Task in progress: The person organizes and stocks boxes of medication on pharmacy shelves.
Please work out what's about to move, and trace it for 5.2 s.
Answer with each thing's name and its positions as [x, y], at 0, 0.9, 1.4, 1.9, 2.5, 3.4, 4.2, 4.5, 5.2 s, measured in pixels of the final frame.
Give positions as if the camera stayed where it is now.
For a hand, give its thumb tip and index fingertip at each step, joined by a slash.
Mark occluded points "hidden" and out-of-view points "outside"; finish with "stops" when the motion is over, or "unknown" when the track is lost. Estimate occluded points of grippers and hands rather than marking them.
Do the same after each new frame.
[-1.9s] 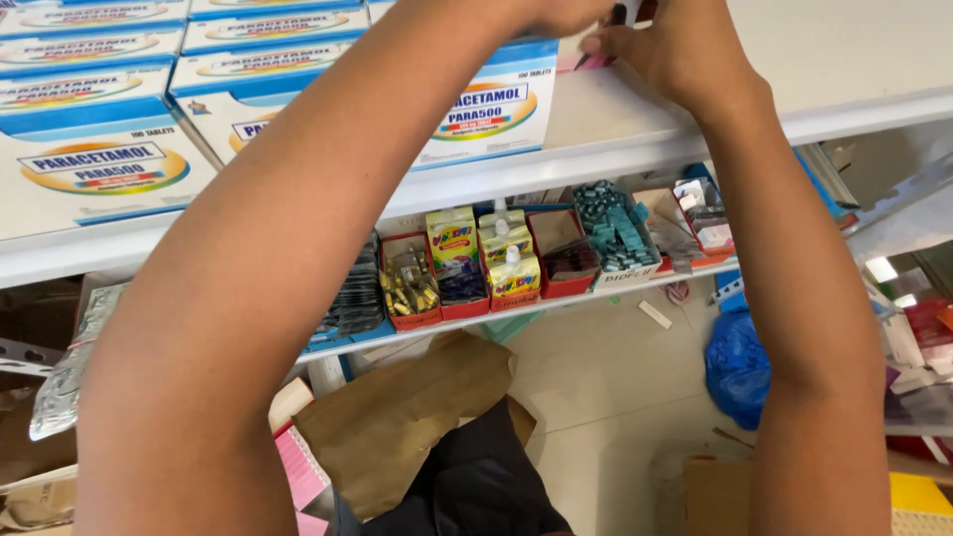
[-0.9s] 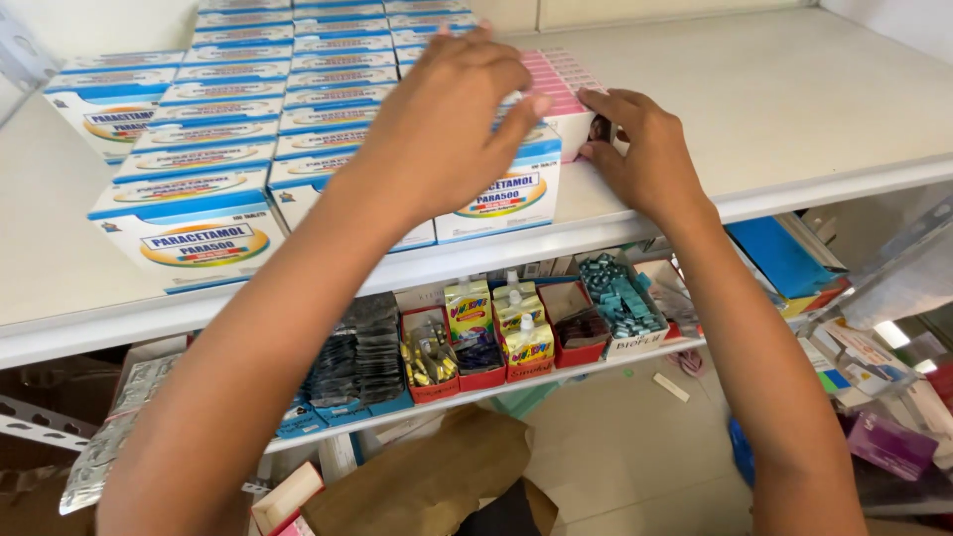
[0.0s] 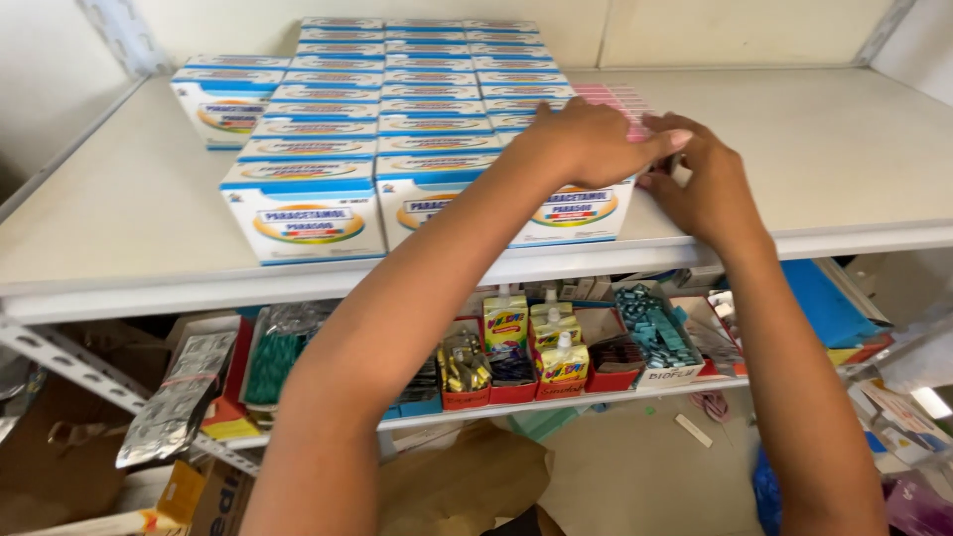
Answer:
left hand: [689, 142]/[622, 140] [613, 238]/[602, 163] [242, 297]/[159, 234] outside outside outside outside outside outside

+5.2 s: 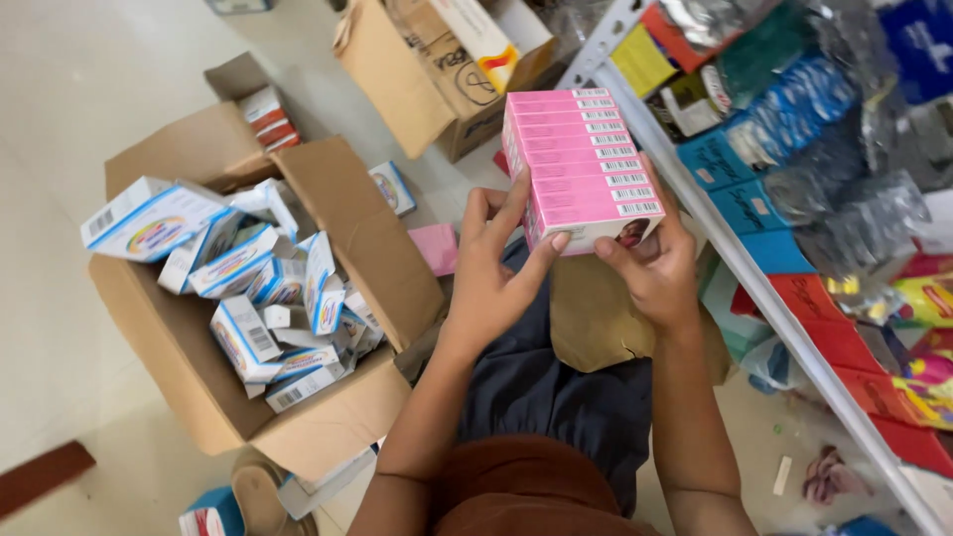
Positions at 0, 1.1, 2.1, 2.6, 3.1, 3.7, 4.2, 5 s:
pink bundle of medicine boxes: [581, 167] outside outside outside outside outside outside outside
left hand: [559, 242]/[526, 172] outside outside unknown
right hand: [596, 241]/[640, 159] outside unknown

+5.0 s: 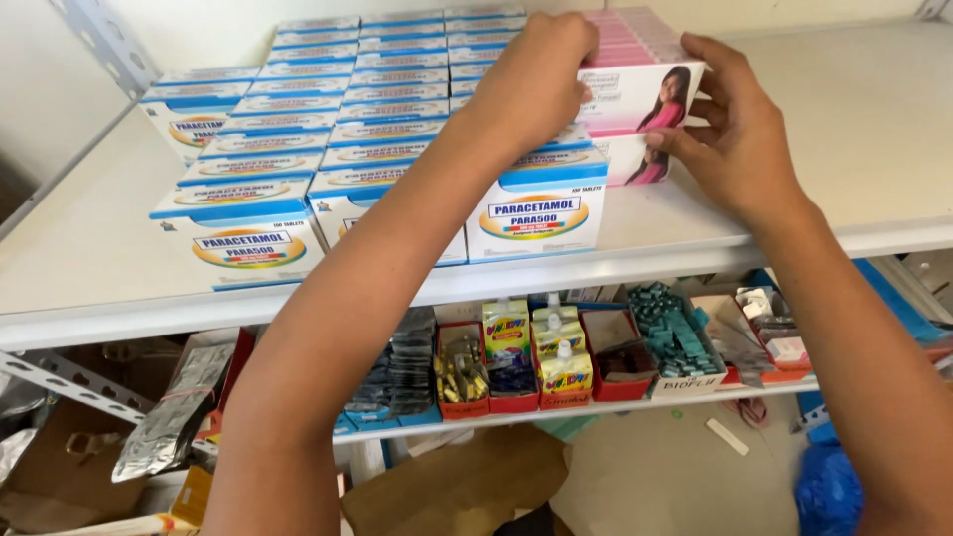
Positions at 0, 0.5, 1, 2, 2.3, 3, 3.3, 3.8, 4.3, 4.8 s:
pink bundle of medicine boxes: [637, 71] [650, 69] [580, 166] hidden hidden hidden hidden hidden hidden hidden
left hand: [589, 87]/[587, 58] [605, 100]/[593, 61] [328, 342]/[277, 257] outside outside outside outside outside outside outside
right hand: [652, 138]/[687, 39] [665, 138]/[708, 44] unknown

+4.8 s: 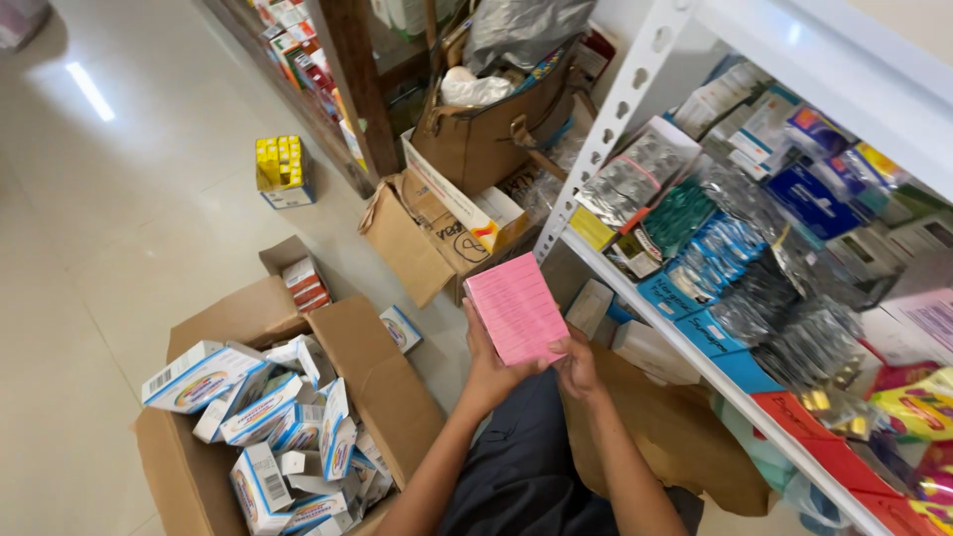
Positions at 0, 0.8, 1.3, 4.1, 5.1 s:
pink bundle of medicine boxes: [515, 311] [815, 382] outside hidden hidden
left hand: [543, 363]/[462, 302] [777, 477]/[792, 355] outside outside unknown
right hand: [557, 342]/[541, 319] [777, 482]/[851, 398] outside outside outside

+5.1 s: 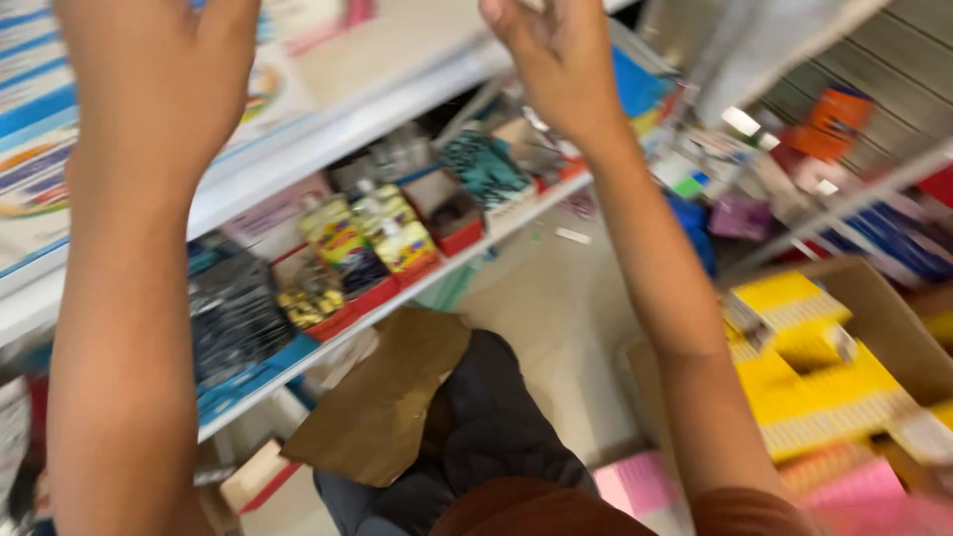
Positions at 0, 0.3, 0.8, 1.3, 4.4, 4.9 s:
right hand: [494, 19]/[508, 2] [708, 255]/[756, 215] [905, 425]/outside outside unknown

